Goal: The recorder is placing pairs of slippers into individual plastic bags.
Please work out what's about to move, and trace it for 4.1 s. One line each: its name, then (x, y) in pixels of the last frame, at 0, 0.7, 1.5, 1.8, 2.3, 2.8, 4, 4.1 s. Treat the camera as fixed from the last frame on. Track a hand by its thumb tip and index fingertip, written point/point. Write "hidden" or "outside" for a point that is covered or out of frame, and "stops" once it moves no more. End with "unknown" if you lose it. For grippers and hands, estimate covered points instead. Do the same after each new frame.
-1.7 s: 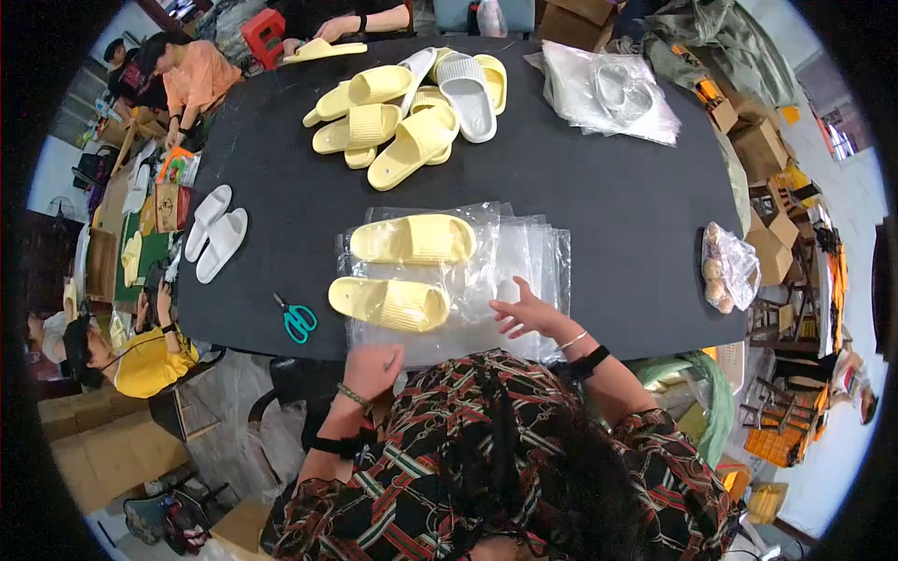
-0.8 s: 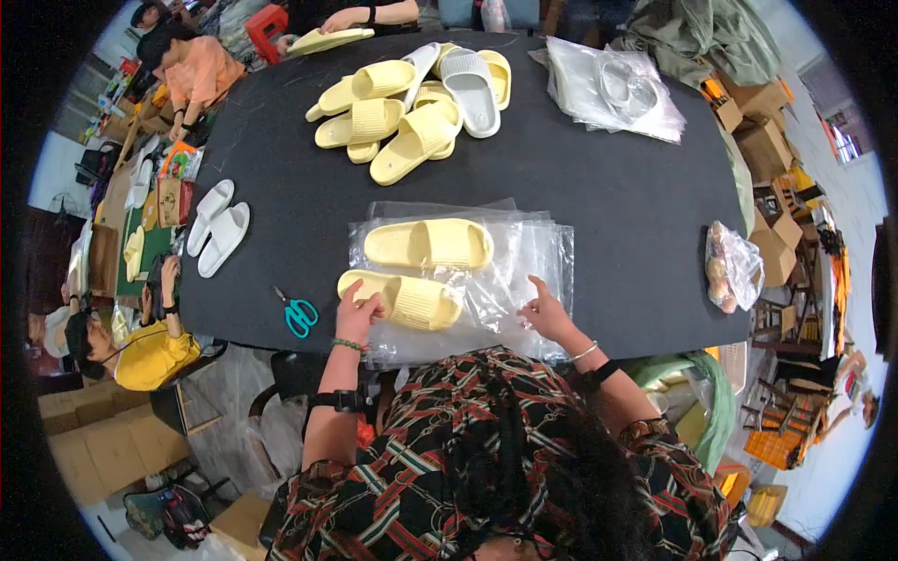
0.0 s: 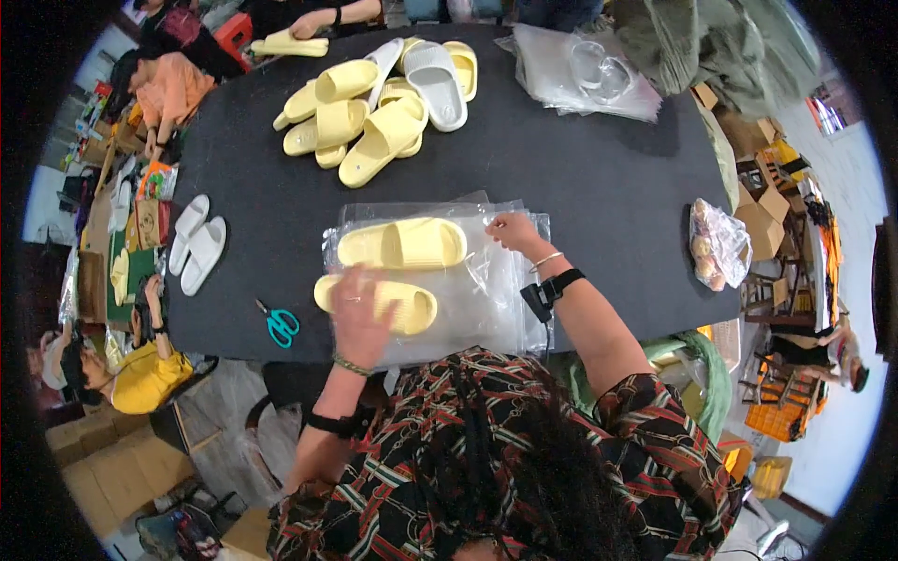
pair of yellow slippers: (390, 273) (390, 273) (391, 274) (392, 277) (406, 273) (411, 272) (391, 279) (403, 284)
left hand: (393, 304)/(380, 277) (459, 343)/(481, 332) (360, 303)/(365, 284) (354, 297)/(359, 270) (393, 294)/(409, 253) (401, 287)/(418, 260) (386, 285)/(386, 273) (403, 286)/(404, 276)
right hand: (486, 229)/(492, 234) (486, 228)/(495, 199) (495, 326)/(475, 258) (486, 314)/(469, 258) (488, 310)/(474, 256) (492, 328)/(476, 259) stops

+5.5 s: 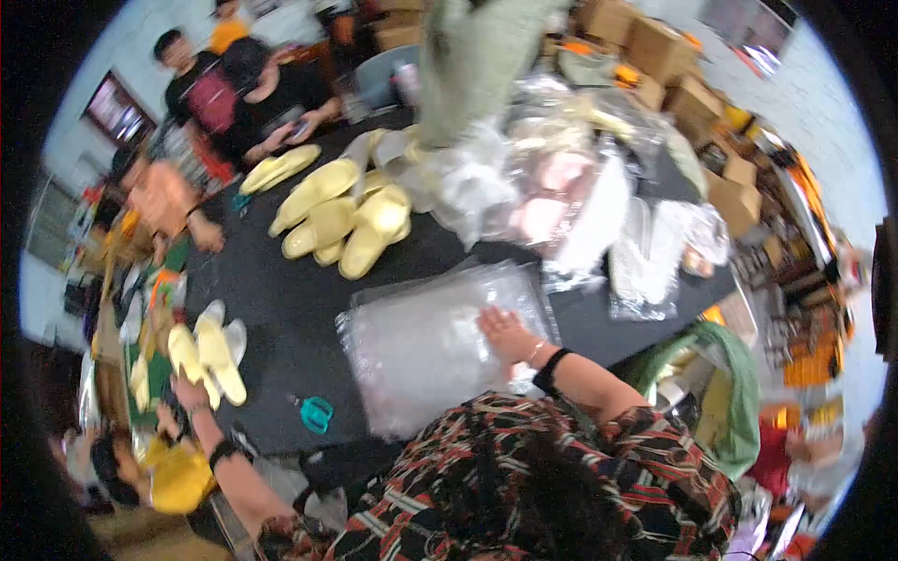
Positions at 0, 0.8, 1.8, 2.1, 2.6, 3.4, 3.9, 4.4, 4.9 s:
pair of light grey slippers: hidden (455, 285) (425, 321) (409, 370) (439, 342) (429, 352) (437, 348) (434, 348) (429, 348)
clear plastic bag: hidden (460, 288) (428, 321) (426, 354) (445, 332) (451, 342) stops
left hand: (197, 378)/(179, 362) (427, 367)/(418, 363) (352, 330)/(354, 331) (317, 324)/(342, 323) (347, 374)/(369, 386) (365, 365)/(368, 365) (392, 384)/(390, 351) (394, 378)/(402, 346) (396, 375)/(406, 350)
right hand: (510, 376)/(481, 318) (504, 326)/(514, 302) (489, 304)/(486, 305) (515, 315)/(487, 274) (516, 307)/(529, 293) (526, 341)/(533, 306) (530, 367)/(500, 305) (523, 358)/(511, 289) (521, 358)/(497, 308)

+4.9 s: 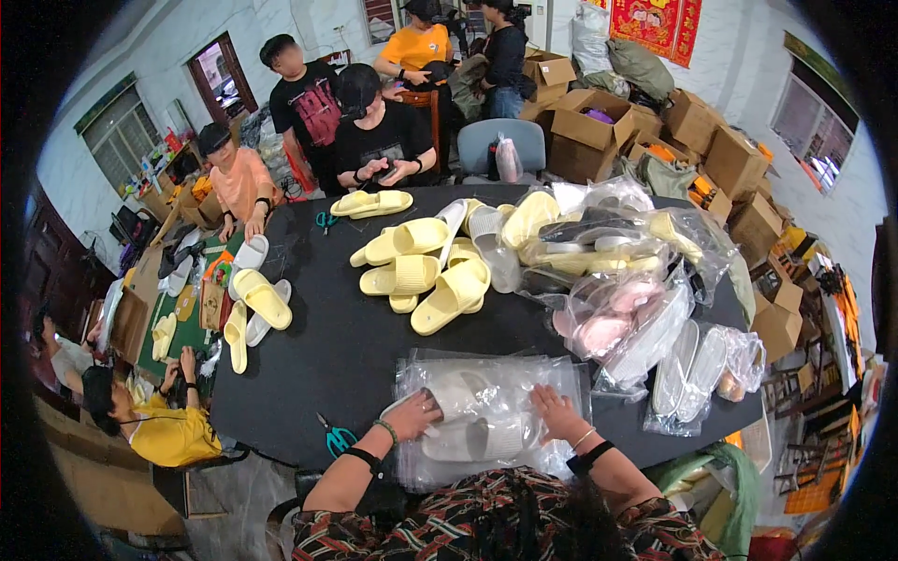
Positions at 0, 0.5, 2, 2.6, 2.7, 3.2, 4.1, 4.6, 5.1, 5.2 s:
pair of light grey slippers: (463, 417) (469, 415) (486, 411) (489, 406) (491, 406) (493, 410) (468, 373) (485, 405) (479, 396) (475, 399)
clear plastic bag: (488, 412) (492, 413) (494, 407) (493, 406) (492, 406) (492, 414) (509, 420) (497, 411) stops
left hand: (424, 433)/(441, 413) (444, 435)/(439, 414) (477, 425)/(473, 409) (477, 416)/(476, 401) (473, 420)/(475, 404) (471, 419)/(469, 407) (440, 397)/(438, 380) (466, 413)/(458, 408) (461, 409)/(453, 403) (457, 412)/(451, 405)
right hand: (545, 444)/(535, 394) (547, 444)/(537, 389) (546, 450)/(533, 393) (545, 448)/(534, 395) (546, 448)/(533, 395) (545, 451)/(535, 396) (548, 451)/(537, 393) (549, 455)/(541, 397) (543, 419)/(546, 366) (539, 419)/(546, 363)

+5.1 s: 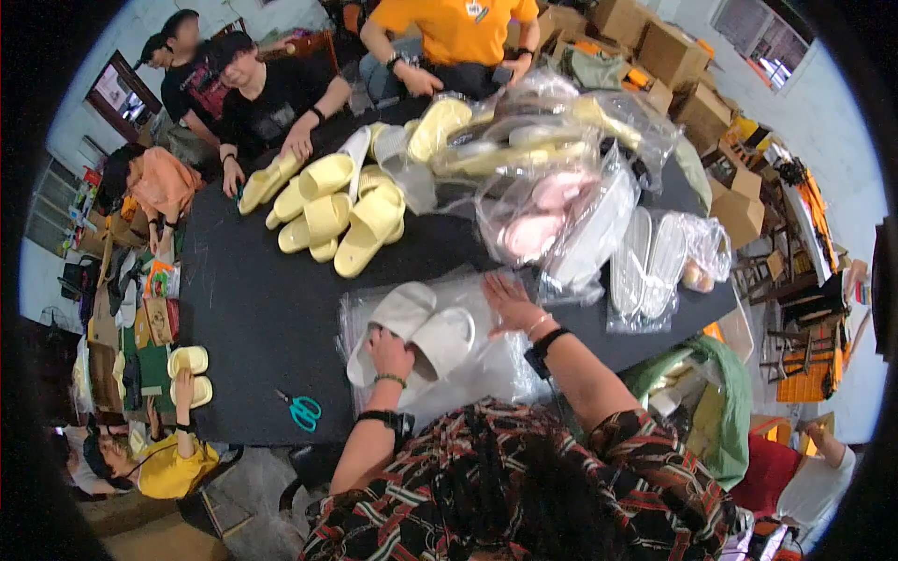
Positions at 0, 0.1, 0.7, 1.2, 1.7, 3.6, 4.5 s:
pair of light grey slippers: (414, 334) (409, 337) (452, 343) (457, 348) (365, 354) (178, 405) (178, 405)
clear plastic bag: (446, 339) (443, 341) (445, 339) (440, 342) (431, 346) (379, 465) (379, 465)
pair of black slippers: hidden hidden hidden hidden hidden (473, 221) (393, 329)
clear plastic bag: hidden hidden hidden hidden hidden (473, 216) (381, 327)
left hand: (407, 349)/(398, 345) (404, 353)/(397, 346) (444, 341)/(434, 335) (443, 352)/(439, 347) (403, 347)/(400, 338) (432, 391)/(428, 364) (369, 369)/(339, 352)
right hand: (495, 340)/(485, 283) (490, 341)/(482, 280) (507, 386)/(491, 342) (505, 391)/(481, 345) (506, 385)/(493, 320) (510, 200)/(508, 200) (393, 301)/(373, 299)

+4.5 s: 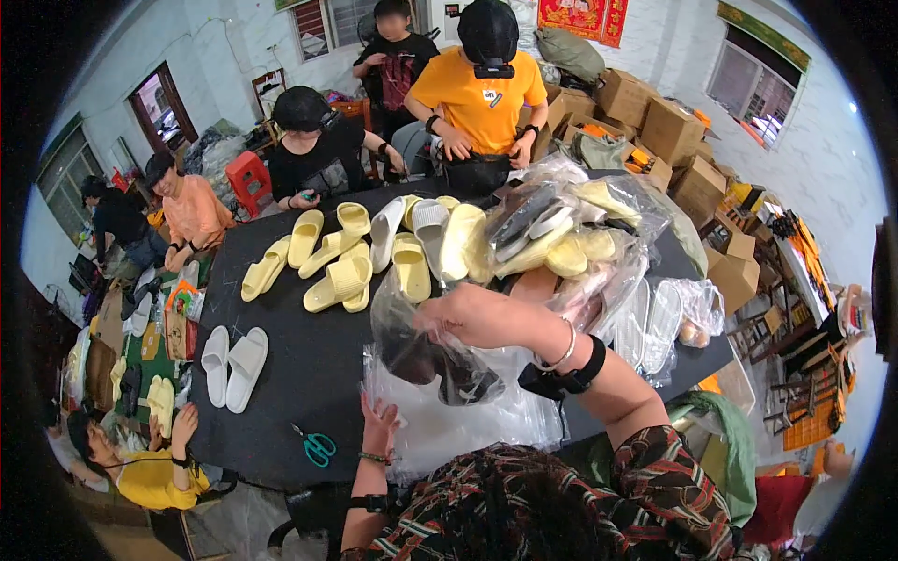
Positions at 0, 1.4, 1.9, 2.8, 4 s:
pair of black slippers: (435, 358) (469, 396) (461, 382) (466, 400) (464, 402)
clear plastic bag: (432, 346) (467, 388) (451, 381) (455, 398) (454, 401)
left hand: (394, 406)/(364, 390) (401, 364)/(382, 353) (382, 390)/(375, 380) (370, 380)/(376, 390) (381, 423)/(393, 418)
right hand: (445, 326)/(429, 323) (502, 439)/(508, 444) (520, 408)/(520, 403) (515, 378)/(522, 383) (529, 420)/(512, 357)

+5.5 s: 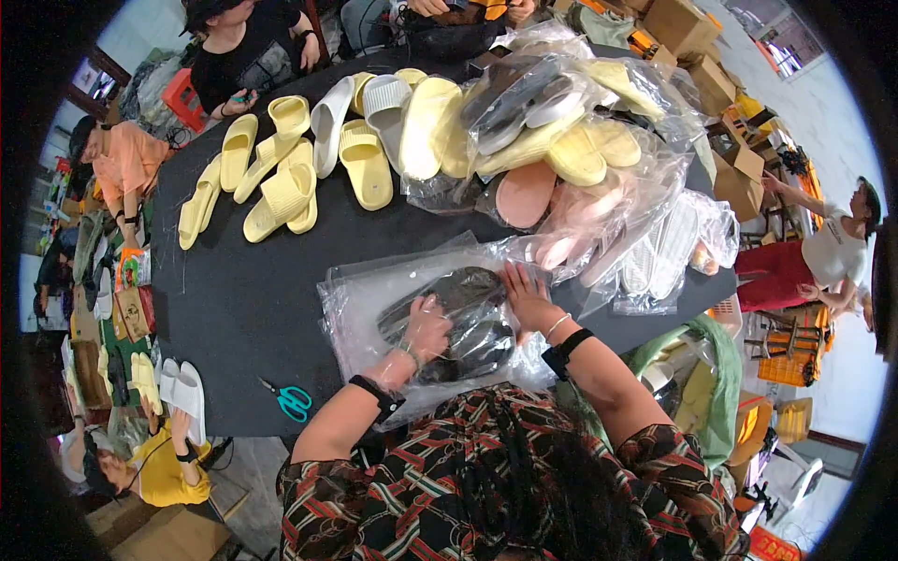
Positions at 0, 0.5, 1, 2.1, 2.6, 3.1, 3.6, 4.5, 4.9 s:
pair of black slippers: (452, 323) (315, 357) (410, 345) (247, 366) (162, 355) stops
bagged pair of pink slippers: (582, 231) (582, 231) (582, 231) (582, 231) (582, 231) (582, 231) (569, 242) (431, 312) (387, 311)
left hand: (444, 336)/(445, 328) (302, 356)/(303, 350) (401, 358)/(394, 357) (252, 348)/(251, 342) (361, 348)/(345, 323) (425, 374)/(417, 337) (430, 374)/(417, 339) (408, 357)/(348, 294) (326, 365)/(354, 343)
right hand: (522, 345)/(504, 271) (522, 345)/(507, 274) (519, 339)/(493, 269) (528, 364)/(514, 291) (522, 358)/(510, 291) (552, 292)/(547, 233) (600, 221)/(589, 200) (500, 206)/(471, 197) (468, 392)/(442, 370)

